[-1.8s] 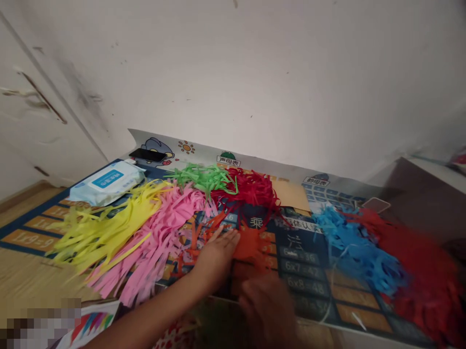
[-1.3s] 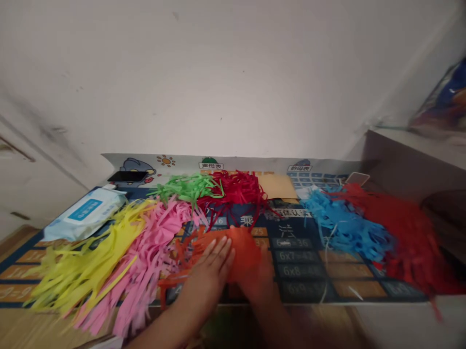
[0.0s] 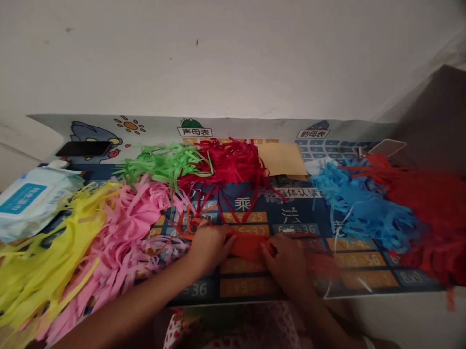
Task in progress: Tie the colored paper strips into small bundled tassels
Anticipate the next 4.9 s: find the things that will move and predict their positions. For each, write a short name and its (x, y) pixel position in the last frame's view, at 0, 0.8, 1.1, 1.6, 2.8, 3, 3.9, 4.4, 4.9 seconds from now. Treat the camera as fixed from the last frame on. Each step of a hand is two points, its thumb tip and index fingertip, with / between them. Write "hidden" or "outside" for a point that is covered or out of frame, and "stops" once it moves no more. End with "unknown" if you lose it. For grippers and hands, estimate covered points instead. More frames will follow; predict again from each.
orange fringed paper sheet: (248, 246) (253, 246) (255, 240) (251, 244) (254, 242) (253, 239) stops
left hand: (234, 235)/(227, 239) (238, 256)/(238, 249) (238, 248)/(240, 245) (233, 249)/(237, 252) (239, 248)/(238, 247) (243, 249)/(239, 244) (232, 237)/(229, 238) (233, 233)/(228, 235) (239, 239)/(241, 242)
right hand: (266, 242)/(270, 252) (273, 263)/(261, 259) (274, 243)/(267, 242) (266, 250)/(262, 252) (272, 246)/(266, 246) (270, 238)/(267, 239) (264, 243)/(268, 247) (265, 241)/(267, 245) (263, 244)/(261, 245)

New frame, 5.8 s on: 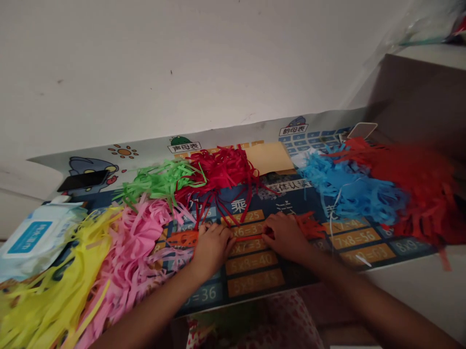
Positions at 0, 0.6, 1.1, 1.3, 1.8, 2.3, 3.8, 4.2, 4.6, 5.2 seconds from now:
orange fringed paper sheet: (248, 238) (249, 243) (255, 296) (251, 311) (253, 285) (235, 284) (234, 262) (232, 263) (230, 267) (243, 267)
white twist tie: hidden hidden hidden hidden hidden (277, 196) (270, 232) (267, 237) (271, 235) hidden
left hand: (233, 238)/(231, 239) (243, 242)/(246, 244) (242, 290)/(251, 285) (245, 291)/(256, 290) (247, 281)/(259, 278) (239, 253)/(243, 262) (234, 250)/(241, 251) (237, 259)/(239, 250) (233, 262)/(236, 255) (244, 267)/(247, 267)
right hand: (264, 233)/(265, 235) (256, 243)/(257, 246) (252, 294)/(256, 298) (254, 292)/(259, 293) (256, 269)/(263, 274) (283, 193)/(283, 195) (245, 249)/(247, 245) (249, 253)/(250, 248) (247, 261)/(248, 252) (254, 261)/(248, 261)

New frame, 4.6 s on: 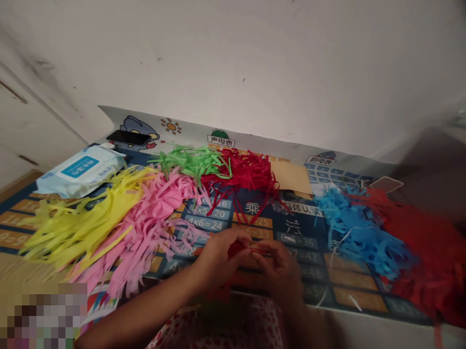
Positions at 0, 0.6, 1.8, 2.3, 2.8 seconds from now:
orange fringed paper sheet: (240, 252) (254, 256) (273, 265) (241, 302) (239, 289)
white twist tie: (284, 239) hidden (296, 243) (270, 259) (255, 259)
left hand: (245, 249)/(249, 243) (258, 254)/(259, 256) (279, 261)/(277, 267) (259, 289)/(258, 300) (244, 259)/(241, 254)
right hand: (255, 253)/(257, 246) (263, 255)/(257, 254) (308, 249)/(302, 254) (281, 235)/(279, 241) (266, 263)/(262, 267)

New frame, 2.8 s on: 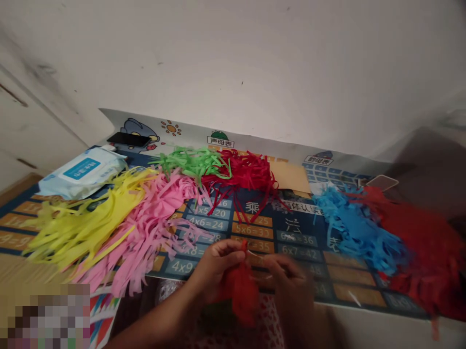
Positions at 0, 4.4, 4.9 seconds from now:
blue fringed paper sheet: hidden (355, 224) (392, 213)
right hand: (266, 258)/(263, 262) (355, 233)/(359, 233) (409, 202)/(404, 201)

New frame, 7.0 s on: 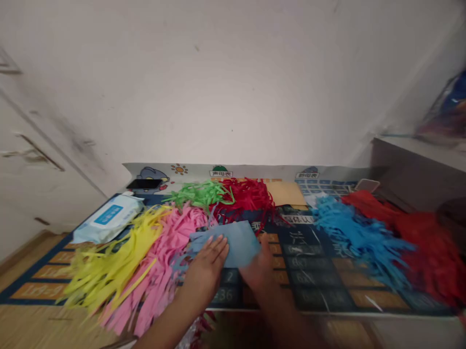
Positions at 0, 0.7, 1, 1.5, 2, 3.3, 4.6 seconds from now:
blue fringed paper sheet: (234, 243) (257, 262) (256, 254) (256, 254) (264, 251) (258, 248) (259, 246)
left hand: (217, 262)/(231, 248) (247, 277)/(254, 274) (243, 248)/(242, 253) (244, 250)/(240, 254) (246, 255)/(250, 256) (248, 256)/(252, 253) (245, 248)/(251, 248)
right hand: (250, 232)/(233, 230) (271, 274)/(261, 272) (269, 250)/(272, 259) (267, 248)/(271, 254) (278, 243)/(280, 240) (268, 252)/(265, 252) (268, 251)/(268, 249)

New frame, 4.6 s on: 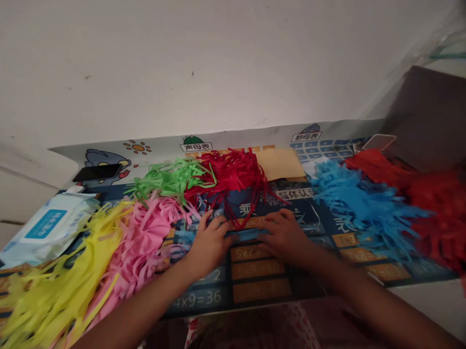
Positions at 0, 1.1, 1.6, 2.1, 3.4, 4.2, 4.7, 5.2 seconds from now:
blue fringed paper sheet: (247, 236) (244, 232) (242, 232) (244, 233) (246, 241) (248, 235) (243, 309) (246, 306)
left hand: (231, 240)/(238, 240) (232, 237)/(234, 238) (226, 235)/(226, 239) (228, 239)/(238, 239) (230, 245)/(232, 245) (240, 239)/(245, 239) (204, 313)/(232, 301) (243, 294)/(250, 292)
right hand: (259, 239)/(258, 237) (256, 233)/(258, 234) (257, 227)/(261, 228) (256, 232)/(257, 233) (262, 238)/(263, 238) (256, 235)/(257, 239) (229, 308)/(232, 304) (243, 294)/(248, 287)

